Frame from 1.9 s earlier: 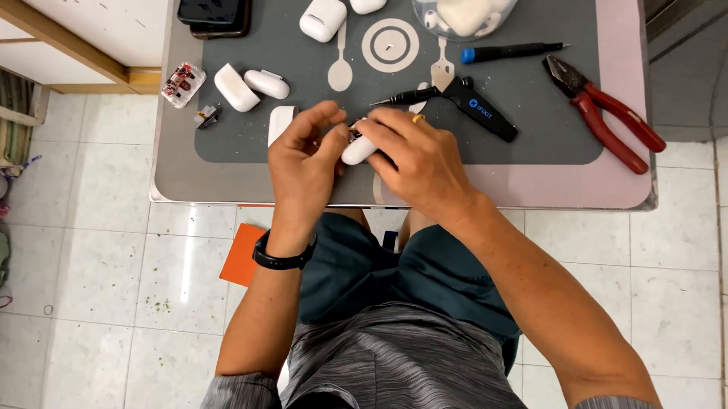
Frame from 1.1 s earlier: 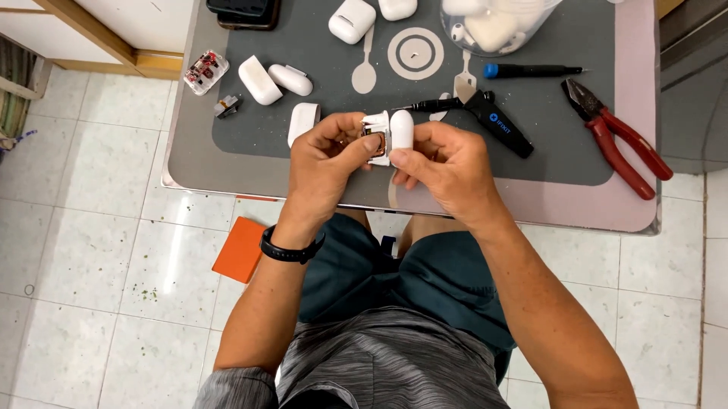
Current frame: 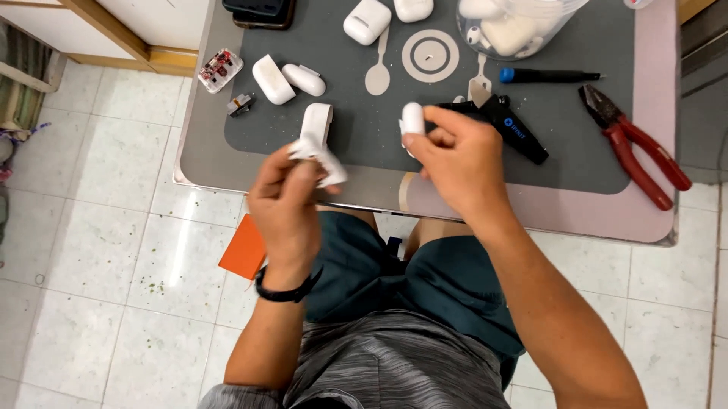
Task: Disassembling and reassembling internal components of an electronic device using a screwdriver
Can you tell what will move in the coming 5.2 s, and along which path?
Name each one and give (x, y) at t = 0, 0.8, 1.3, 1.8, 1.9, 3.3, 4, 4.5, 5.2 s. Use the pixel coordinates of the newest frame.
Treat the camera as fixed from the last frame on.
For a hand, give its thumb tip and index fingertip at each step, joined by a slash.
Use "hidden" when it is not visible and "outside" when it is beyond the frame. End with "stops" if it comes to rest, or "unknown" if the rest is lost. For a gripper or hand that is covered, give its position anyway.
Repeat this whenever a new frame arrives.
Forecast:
earbud case inner assembly with blue circuit board: (317, 162) (439, 149) (467, 137) (449, 146) (446, 149) (435, 160) (431, 163) (430, 163) (427, 170)
white earbud case lid: (413, 125) (368, 101) (374, 124) (339, 136) (329, 140) stops
hollow white earbud case shell: (316, 122) (316, 122) (302, 129) (287, 137) (291, 142) stops
left hand: (313, 162)/(307, 149) (419, 156)/(412, 121) (372, 135)/(371, 131) (383, 159)/(379, 130) (423, 172)/(420, 126) (435, 171)/(441, 133) (441, 174)/(441, 147) (441, 174)/(440, 147) (435, 175)/(430, 156)
right hand: (408, 139)/(418, 114) (435, 172)/(437, 145) (463, 159)/(464, 140) (447, 167)/(453, 146) (445, 168)/(452, 146) (458, 144)/(438, 145) (458, 150)/(446, 142) (458, 151)/(446, 142) (543, 146)/(539, 133)

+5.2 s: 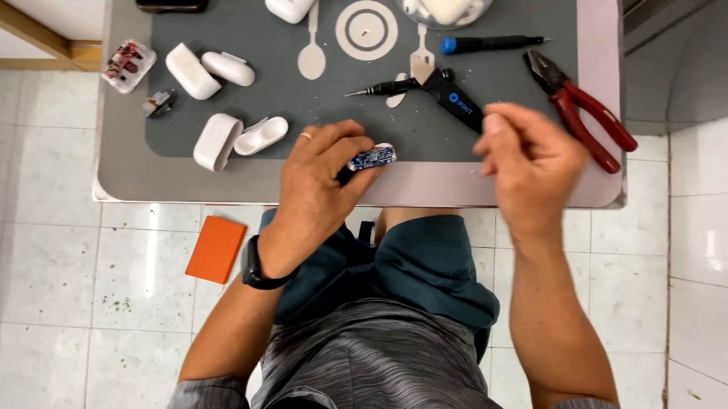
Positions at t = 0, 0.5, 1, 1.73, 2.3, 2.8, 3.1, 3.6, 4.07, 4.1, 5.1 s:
black iFixit pry tool: (454, 99) (473, 94) (473, 77) (471, 44) stops
black precision screwdriver: (396, 86) (396, 86) (398, 73) (454, 124) (446, 127) (421, 116) (406, 109) (403, 108) (399, 106) stops
right hand: (488, 120)/(483, 106) (466, 107)/(474, 78) (441, 70)/(416, 60) (466, 91)/(478, 117) (457, 94)/(472, 124) (373, 102)/(387, 103) (408, 101)/(386, 91) (386, 99)/(376, 80) (390, 91)/(361, 67) (393, 94)/(360, 68) (401, 85)/(367, 59)

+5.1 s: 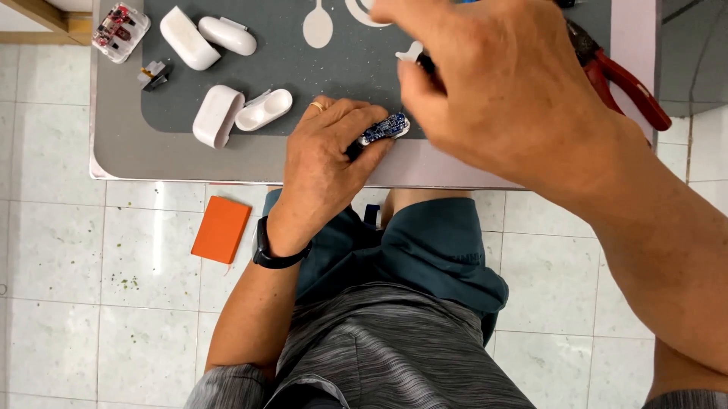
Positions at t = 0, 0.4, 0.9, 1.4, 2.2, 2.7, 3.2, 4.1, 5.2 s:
earbud case inner assembly with blue circuit board: (384, 128) (383, 129) (384, 129) (385, 129) (397, 128) (400, 128) (400, 127) (389, 124) (380, 126)
black precision screwdriver: (425, 65) (421, 64) (418, 67) (424, 68) (433, 74) (444, 69) (520, 83) (517, 110) (520, 114)
left hand: (390, 134)/(387, 113) (390, 134)/(387, 114) (391, 136)/(388, 113) (400, 137)/(388, 107) (400, 114)/(381, 135) (406, 112)/(390, 130) (400, 111)/(397, 128) (392, 92)/(373, 113) (391, 73)/(381, 79)
right hand: (423, 47)/(386, 16) (418, 59)/(380, 12) (412, 70)/(366, 5) (426, 61)/(380, 17) (418, 63)/(400, 26) (439, 58)/(399, 6) (542, 61)/(559, 22) (533, 94)/(546, 61) (537, 99)/(553, 66)

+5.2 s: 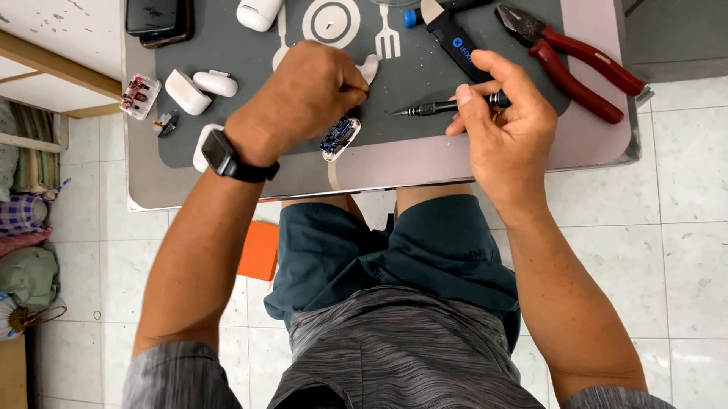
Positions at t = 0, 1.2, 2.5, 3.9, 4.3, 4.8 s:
earbud case inner assembly with blue circuit board: (340, 137) (343, 133) (338, 138) hidden (324, 153) (322, 154)
black precision screwdriver: (453, 106) (439, 117) (323, 122) hidden hidden hidden
left hand: (344, 90)/(329, 96) (343, 154)/(316, 137) (336, 149)/(312, 134) (316, 142)/(302, 164) (320, 146)/(311, 153) (318, 146)/(309, 150)
right hand: (464, 89)/(472, 57) (456, 78)/(463, 57) (321, 92)/(316, 70) (282, 104)/(243, 110) (281, 114)/(245, 96) (277, 104)/(222, 89)

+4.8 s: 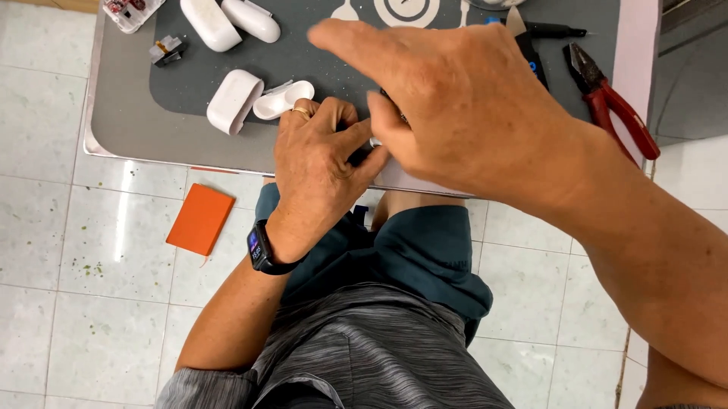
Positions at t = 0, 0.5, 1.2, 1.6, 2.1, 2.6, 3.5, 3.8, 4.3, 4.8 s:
earbud case inner assembly with blue circuit board: (375, 141) (378, 139) (380, 138) (381, 137) (381, 137) (382, 135) (378, 137) (377, 137) (381, 132) (396, 126)
black precision screwdriver: hidden hidden (384, 108) (392, 89) (392, 89) (401, 89) (398, 102) (400, 103) (408, 100) (441, 90)
left hand: (383, 132)/(371, 134) (384, 136)/(377, 126) (381, 131)/(368, 134) (387, 136)/(375, 125) (386, 136)/(375, 125) (391, 140)/(373, 122) (392, 147)/(382, 121) (390, 144)/(380, 124) (392, 147)/(382, 124) (386, 121)/(391, 134)
right hand: (391, 79)/(334, 39) (389, 78)/(340, 46) (366, 91)/(320, 58) (396, 75)/(354, 48) (398, 79)/(348, 45) (391, 78)/(356, 39) (404, 89)/(355, 49) (399, 97)/(351, 44) (417, 93)/(363, 40) (449, 81)/(407, 17)

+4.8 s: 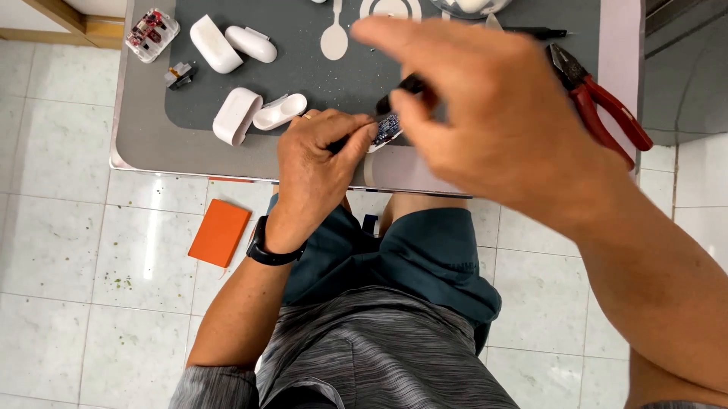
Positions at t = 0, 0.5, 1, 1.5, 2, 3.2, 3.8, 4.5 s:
earbud case inner assembly with blue circuit board: (386, 131) (386, 132) (386, 132) (384, 145) (389, 130) (398, 125) (390, 116) (392, 120)
black precision screwdriver: (406, 90) (522, 116) (538, 116) (533, 116) (475, 125) (465, 111) (477, 138) (449, 155)
left hand: (371, 124)/(377, 136) (349, 41)/(337, 57) (343, 29)/(341, 36) (371, 140)/(369, 128) (379, 141)/(374, 134) (384, 139)/(383, 102) (376, 129)/(373, 99) (381, 132)/(377, 100)
right hand: (414, 82)/(367, 29) (538, 106)/(545, 86) (558, 107)/(565, 85) (549, 109)/(560, 86) (488, 127)/(483, 122) (424, 129)/(413, 117) (489, 147)/(476, 126) (461, 159)/(445, 144)

